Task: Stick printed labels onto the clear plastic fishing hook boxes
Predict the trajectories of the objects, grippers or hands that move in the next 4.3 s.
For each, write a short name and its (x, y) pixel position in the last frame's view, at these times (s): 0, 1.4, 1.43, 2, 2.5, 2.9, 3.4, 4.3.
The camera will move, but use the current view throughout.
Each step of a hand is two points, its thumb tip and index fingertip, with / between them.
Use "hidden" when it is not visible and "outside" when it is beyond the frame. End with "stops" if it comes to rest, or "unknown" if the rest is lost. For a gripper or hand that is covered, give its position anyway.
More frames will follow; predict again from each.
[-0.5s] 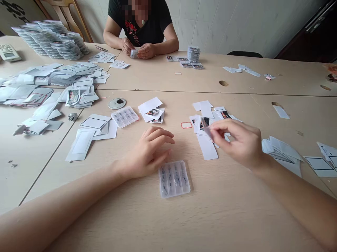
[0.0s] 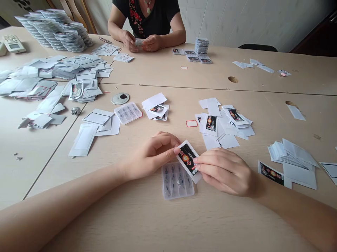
black printed label on white backing: (189, 161) (226, 118) stops
black printed label on white backing: (211, 124) (211, 124) (211, 124) (210, 122) (191, 136) (191, 136) (193, 138) (187, 149)
left hand: (180, 151)/(183, 154) (173, 156)/(181, 154) (173, 156)/(181, 154) (174, 157)/(181, 156) (176, 159)/(182, 160) (178, 169)/(185, 168) (173, 161)/(182, 159) (170, 150)/(173, 145)
right hand: (203, 170)/(197, 170) (234, 120)/(232, 115) (230, 122)/(229, 116) (220, 129)/(214, 129) (215, 144)/(208, 139) (205, 145)/(204, 135) (203, 148)/(205, 136) (201, 165)/(200, 158)

